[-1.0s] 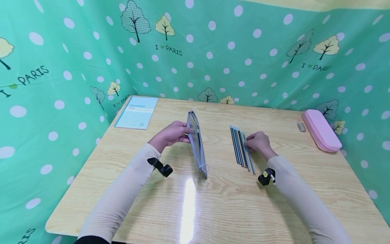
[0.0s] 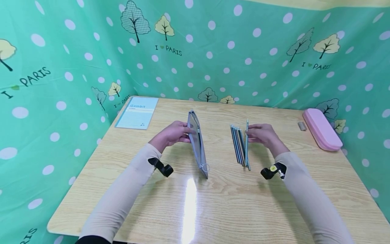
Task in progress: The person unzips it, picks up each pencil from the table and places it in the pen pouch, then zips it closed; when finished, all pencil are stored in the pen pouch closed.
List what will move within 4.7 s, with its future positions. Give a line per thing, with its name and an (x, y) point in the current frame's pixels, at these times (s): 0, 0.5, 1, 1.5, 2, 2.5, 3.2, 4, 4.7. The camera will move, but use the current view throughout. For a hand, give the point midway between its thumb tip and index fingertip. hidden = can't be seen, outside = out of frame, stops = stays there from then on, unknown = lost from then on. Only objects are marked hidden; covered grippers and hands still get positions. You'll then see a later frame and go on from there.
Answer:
light blue pencil: (247, 143) (229, 139) (213, 138) (203, 138) (200, 137) (200, 136) (197, 138) hidden hidden
right hand: (246, 130) (227, 125) (210, 125) (200, 123) (198, 123) (197, 122) (196, 123) (237, 127) (243, 137)

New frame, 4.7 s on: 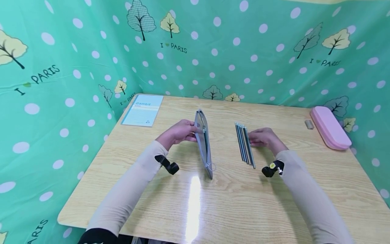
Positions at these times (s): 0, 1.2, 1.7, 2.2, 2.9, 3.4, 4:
light blue pencil: (250, 147) (252, 148) (252, 142) (243, 137) (225, 137) (213, 139) (208, 137)
right hand: (248, 135) (248, 138) (250, 131) (239, 125) (220, 124) (207, 124) (203, 123)

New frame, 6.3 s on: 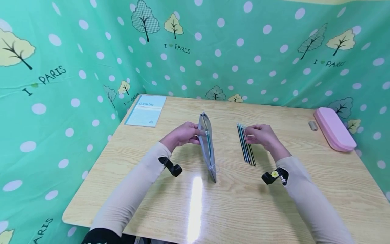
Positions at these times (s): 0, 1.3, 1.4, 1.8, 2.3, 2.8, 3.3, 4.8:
black pencil: (250, 146) (250, 146) (250, 146) (249, 146) (250, 145) (241, 138) (230, 136) (205, 134)
right hand: (245, 129) (248, 137) (249, 138) (247, 141) (249, 138) (242, 130) (231, 128) (207, 125)

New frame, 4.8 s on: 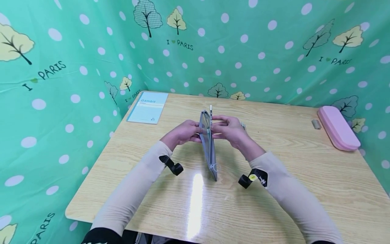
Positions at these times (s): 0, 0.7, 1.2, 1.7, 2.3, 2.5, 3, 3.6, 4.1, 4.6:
tan wooden pencil: (250, 144) (250, 144) (250, 144) (250, 144) (250, 144) (250, 144) (250, 144) (251, 145) (245, 138) (229, 137)
right hand: (210, 122) (208, 124) (216, 120) (245, 123) (250, 130) (250, 131) (247, 135) (249, 136) (244, 127) (227, 126)

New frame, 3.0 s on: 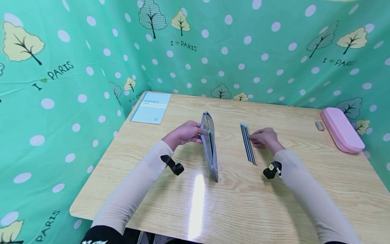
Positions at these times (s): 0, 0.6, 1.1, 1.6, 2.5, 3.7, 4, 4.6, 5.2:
tan wooden pencil: (252, 144) (254, 146) (248, 139) (232, 137) (215, 138) (213, 141) hidden hidden hidden
right hand: (250, 136) (252, 137) (247, 128) (230, 127) (213, 126) (216, 122) (235, 119) (250, 130) (248, 134)

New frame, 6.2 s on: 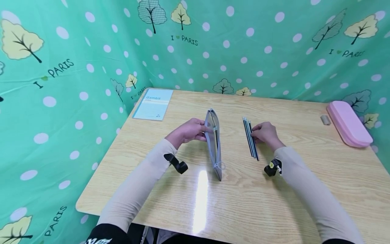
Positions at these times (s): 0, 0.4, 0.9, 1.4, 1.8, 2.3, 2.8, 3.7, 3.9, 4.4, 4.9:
dark blue pencil: (253, 141) (254, 141) (255, 141) (256, 136) (255, 134) (248, 133) (233, 134) (216, 134) (216, 133) (217, 138) (215, 139)
right hand: (251, 132) (251, 132) (251, 132) (255, 127) (256, 124) (247, 122) (233, 124) (218, 125) (218, 124) (221, 123) (247, 120)

